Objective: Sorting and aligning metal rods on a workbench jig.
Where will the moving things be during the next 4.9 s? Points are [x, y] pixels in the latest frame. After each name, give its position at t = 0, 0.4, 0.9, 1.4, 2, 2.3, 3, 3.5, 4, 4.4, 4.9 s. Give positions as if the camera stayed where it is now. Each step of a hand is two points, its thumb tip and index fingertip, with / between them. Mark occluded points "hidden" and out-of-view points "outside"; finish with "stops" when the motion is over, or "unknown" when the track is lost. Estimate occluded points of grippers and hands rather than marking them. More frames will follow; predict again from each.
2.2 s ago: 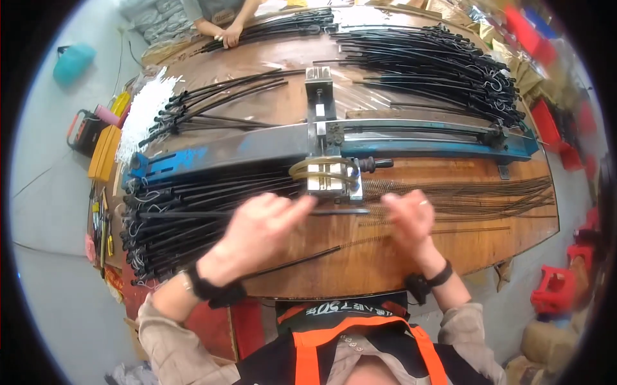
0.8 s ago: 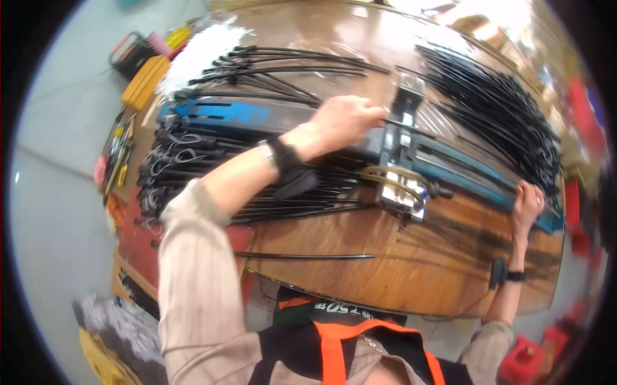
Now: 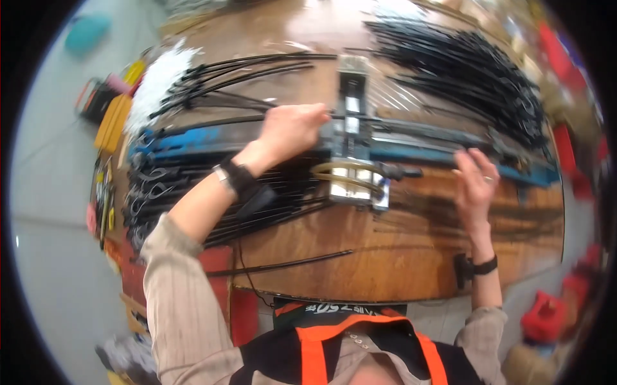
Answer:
black rod with end cap: [246, 119] [264, 118] [270, 97] hidden hidden hidden hidden hidden hidden hidden hidden
black rod with end cap: [262, 268] [262, 268] [262, 268] [266, 264] [272, 248] [271, 247] [183, 118] [201, 133] [246, 115] [246, 118] [256, 118]
long thin coil spring: [448, 236] [448, 236] [448, 236] [435, 252] [443, 246] [450, 247] [379, 95] [363, 90] hidden hidden hidden
left hand: [327, 117]/[319, 118] [327, 116]/[315, 118] [298, 99]/[296, 96] [300, 263]/[296, 254] [301, 256]/[309, 242] [299, 251]/[315, 232] [173, 141]/[174, 119] [196, 142]/[197, 124] [323, 116]/[318, 111] [326, 119]/[315, 119] [320, 114]/[308, 117]
right hand: [461, 168]/[461, 154] [423, 183]/[424, 171] [399, 210]/[405, 200] [360, 249]/[366, 242] [389, 239]/[398, 232] [390, 241]/[398, 225] [360, 107]/[360, 103] [350, 106]/[355, 102] [502, 148]/[504, 147] [501, 153]/[503, 148] [429, 185]/[432, 169]

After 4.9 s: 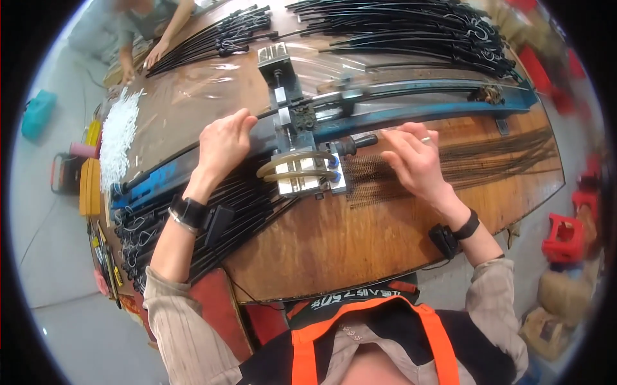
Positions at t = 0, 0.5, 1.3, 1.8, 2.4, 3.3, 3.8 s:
black rod with end cap: [198, 145] [210, 142] [183, 175] stops
black rod with end cap: hidden hidden [248, 254] [283, 274] [284, 279] [301, 289] [301, 289]
long thin coil spring: hidden hidden [448, 203] [462, 200] stops
left hand: [254, 118]/[245, 124] [248, 114]/[242, 117] [292, 227]/[283, 228] [317, 258]/[314, 256] [326, 262]/[324, 259] [322, 261]/[315, 257] [327, 268]/[323, 266]
right hand: [389, 148]/[386, 131] [361, 150]/[360, 135] [363, 210]/[363, 204] [363, 231]/[366, 226] [364, 244]/[365, 233] [359, 240]/[357, 230] [368, 248]/[367, 237]

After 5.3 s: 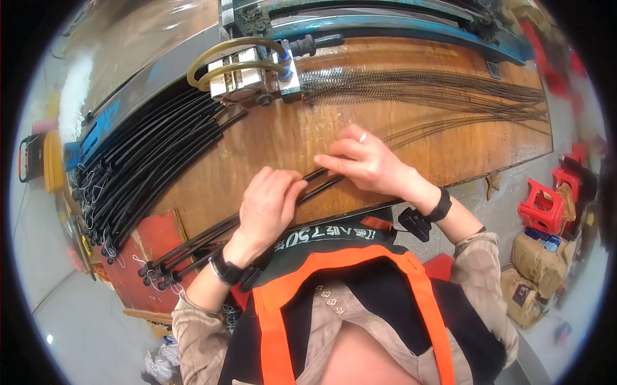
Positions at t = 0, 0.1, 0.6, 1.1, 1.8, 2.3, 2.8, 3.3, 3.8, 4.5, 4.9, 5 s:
black rod with end cap: hidden hidden [168, 191] [223, 203] [236, 203] [239, 212] [243, 201] [243, 201] hidden hidden hidden hidden
left hand: [304, 183]/[301, 178] [310, 180]/[307, 176] [195, 166]/[187, 164] [283, 178]/[274, 176] [282, 177]/[274, 176] [297, 184]/[290, 184] [237, 174]/[235, 168] [178, 148]/[174, 139] [274, 175]/[277, 157] [289, 172]/[289, 156] [269, 180]/[269, 165] [259, 174]/[260, 160]
right hand: [332, 178]/[320, 161] [331, 185]/[317, 169] [344, 119]/[335, 112] [330, 159]/[330, 148] [337, 157]/[336, 145] [342, 172]/[332, 162] [345, 95]/[337, 88] [346, 92]/[338, 83] [328, 155]/[325, 142] [349, 131]/[342, 120] [349, 91]/[341, 85] [346, 92]/[335, 87]

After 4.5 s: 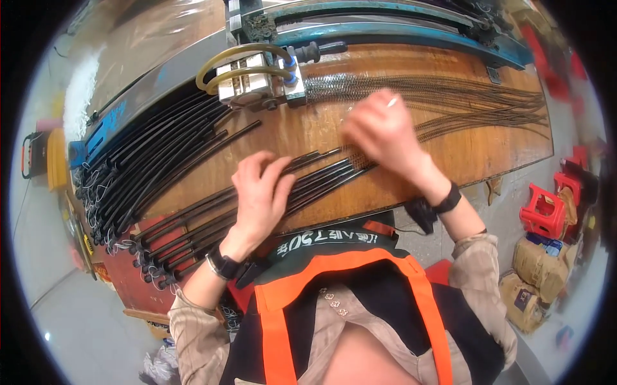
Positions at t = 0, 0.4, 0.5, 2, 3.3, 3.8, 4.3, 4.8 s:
bundle of black rods: [253, 210] [253, 210] [253, 210] [253, 210] [253, 210] [247, 204] [245, 206] [261, 183]
bundle of long coil springs: [453, 122] [453, 122] [453, 122] [453, 122] [453, 122] [458, 128] [469, 129] [491, 121]
left hand: [292, 177]/[291, 162] [272, 185]/[272, 170] [263, 179]/[264, 166] [281, 180]/[280, 171] [268, 164]/[267, 160] [305, 194]/[301, 165] [297, 182]/[298, 167] [326, 162]/[326, 143]
right hand: [351, 138]/[343, 127] [351, 99]/[342, 93] [347, 100]/[336, 95] [341, 114]/[335, 103] [333, 145]/[330, 134] [368, 154]/[363, 125] [369, 166]/[363, 138] [403, 122]/[397, 115]

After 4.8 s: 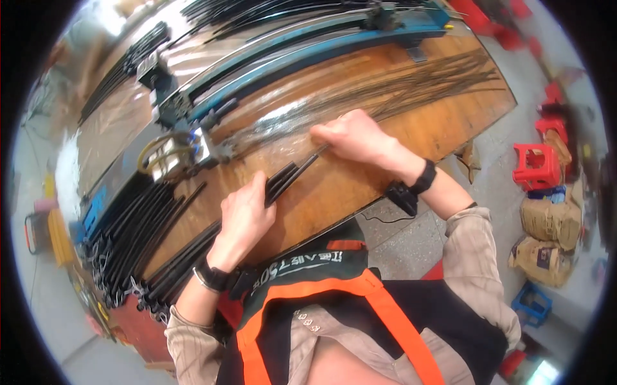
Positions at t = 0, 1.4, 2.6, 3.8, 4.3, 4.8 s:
bundle of black rods: [220, 234] [236, 214] [240, 222] [232, 228] [222, 239] [218, 244]
bundle of long coil springs: [405, 101] [401, 99] [386, 123] [394, 119] [378, 121] [383, 115]
left hand: [266, 201]/[261, 185] [275, 186]/[272, 172] [276, 204]/[269, 194] [266, 204]/[259, 196] [274, 203]/[266, 195] [258, 207]/[258, 202]
right hand: [329, 141]/[320, 136] [350, 115]/[351, 112] [478, 100]/[480, 97] [339, 145]/[336, 139] [331, 152]/[323, 149] [348, 134]/[342, 125]

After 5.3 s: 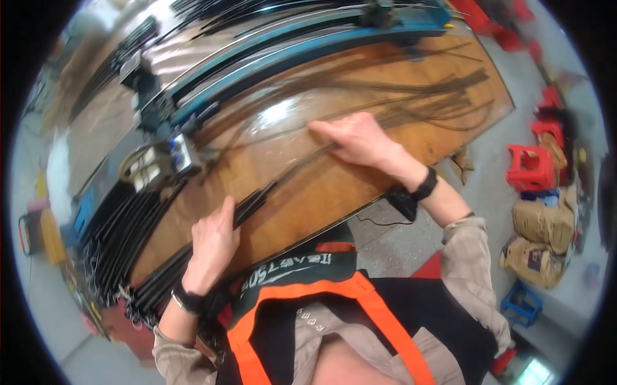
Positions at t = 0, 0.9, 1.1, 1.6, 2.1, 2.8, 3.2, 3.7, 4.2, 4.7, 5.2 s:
bundle of black rods: [201, 248] [197, 249] [197, 254] [211, 256] stops
black rod with end cap: hidden hidden hidden hidden [143, 246] [145, 239] [134, 245] [133, 262] [143, 268] [141, 266] [138, 274]
bundle of long coil springs: [381, 120] [370, 120] [365, 137] [371, 137] stops
long thin coil spring: hidden hidden hidden hidden [311, 95] [298, 140] [285, 150] [272, 148] [259, 161] [260, 150] [265, 158]
left hand: [232, 223]/[231, 207] [235, 226]/[230, 213] [236, 222]/[233, 211] [259, 234]/[242, 216] [180, 230]/[171, 221] [162, 227]/[155, 220] [153, 233]/[150, 217] [151, 247]/[149, 228] [181, 235]/[181, 217] [179, 239]/[178, 225] [173, 245]/[170, 232]
right hand: [332, 140]/[318, 131] [346, 120]/[341, 115] [339, 132]/[334, 125] [278, 146]/[268, 123] [261, 146]/[250, 140] [244, 176]/[240, 165] [200, 203]/[191, 195] [189, 206]/[183, 190] [219, 199]/[193, 204] [217, 205]/[202, 204] [211, 207]/[201, 205]

